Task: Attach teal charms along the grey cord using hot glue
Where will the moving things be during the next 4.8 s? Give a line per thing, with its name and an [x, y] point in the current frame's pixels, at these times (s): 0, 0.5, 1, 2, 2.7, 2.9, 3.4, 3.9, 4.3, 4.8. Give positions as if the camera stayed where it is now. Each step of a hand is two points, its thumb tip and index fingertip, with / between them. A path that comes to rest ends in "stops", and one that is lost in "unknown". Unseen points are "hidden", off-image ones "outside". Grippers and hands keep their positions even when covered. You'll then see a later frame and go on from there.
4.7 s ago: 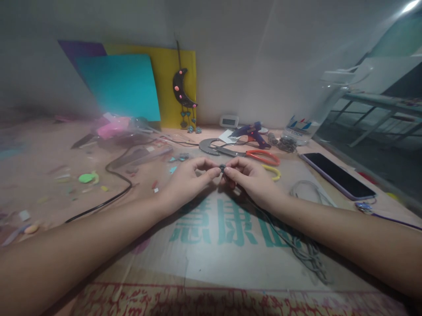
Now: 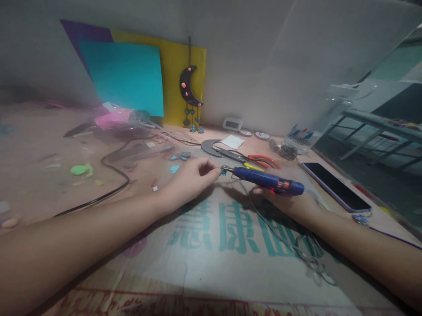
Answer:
blue hot glue gun: [285, 165] [298, 151] [257, 134] stops
grey cord: [273, 229] [270, 226] [267, 223] [273, 229] [280, 233] [279, 234] [280, 235] stops

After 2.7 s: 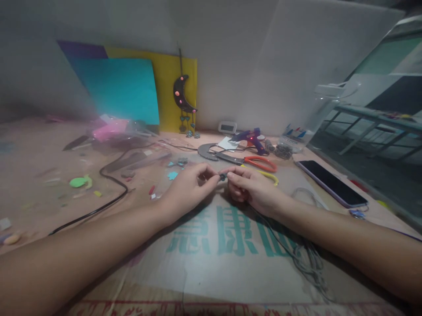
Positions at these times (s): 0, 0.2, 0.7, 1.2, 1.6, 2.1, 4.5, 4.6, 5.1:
left hand: [219, 176]/[217, 183] [220, 179]/[217, 185] [218, 179]/[216, 185] [219, 180]/[216, 185] [219, 180]/[217, 184] [220, 177]/[216, 184] [225, 172]/[228, 171] [206, 174]/[210, 175] [199, 164]/[206, 145]

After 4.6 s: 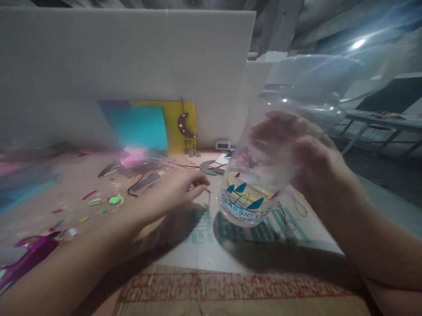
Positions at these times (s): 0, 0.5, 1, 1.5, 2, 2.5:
clear water bottle with white lid: [277, 145] [319, 129] [246, 165] [277, 174] [259, 179] [275, 178]
left hand: [205, 186]/[207, 186] [200, 180]/[204, 166] [269, 184]/[245, 137] unknown
right hand: [299, 140]/[275, 116] [320, 138]/[308, 105] [243, 162]/[234, 144] [270, 156]/[266, 134] [260, 168]/[247, 151] [278, 185]/[266, 141]

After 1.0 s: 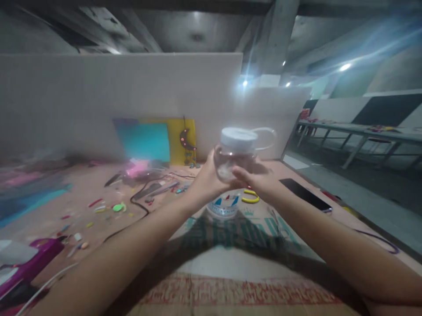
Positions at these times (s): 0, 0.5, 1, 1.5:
clear water bottle with white lid: [232, 171] [255, 178] [243, 183] [256, 182]
right hand: [229, 169]/[224, 155] [249, 163]/[250, 146] [242, 174]/[233, 160] [258, 187]/[248, 152]

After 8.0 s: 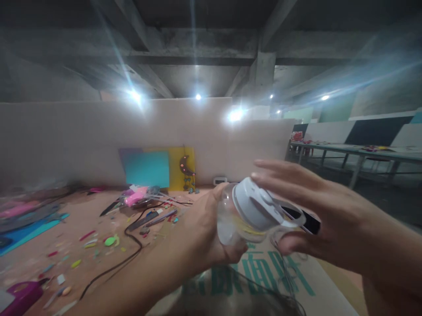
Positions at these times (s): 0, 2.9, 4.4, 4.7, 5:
clear water bottle with white lid: [245, 215] hidden [280, 177] stops
grey cord: hidden [246, 278] [254, 275] [254, 283] [255, 281]
small teal charm: hidden [183, 244] [207, 224] stops
left hand: [244, 244]/[243, 190] [178, 254]/[184, 243] [206, 225]/[206, 231] [207, 225]/[209, 228] [208, 226]/[209, 229]

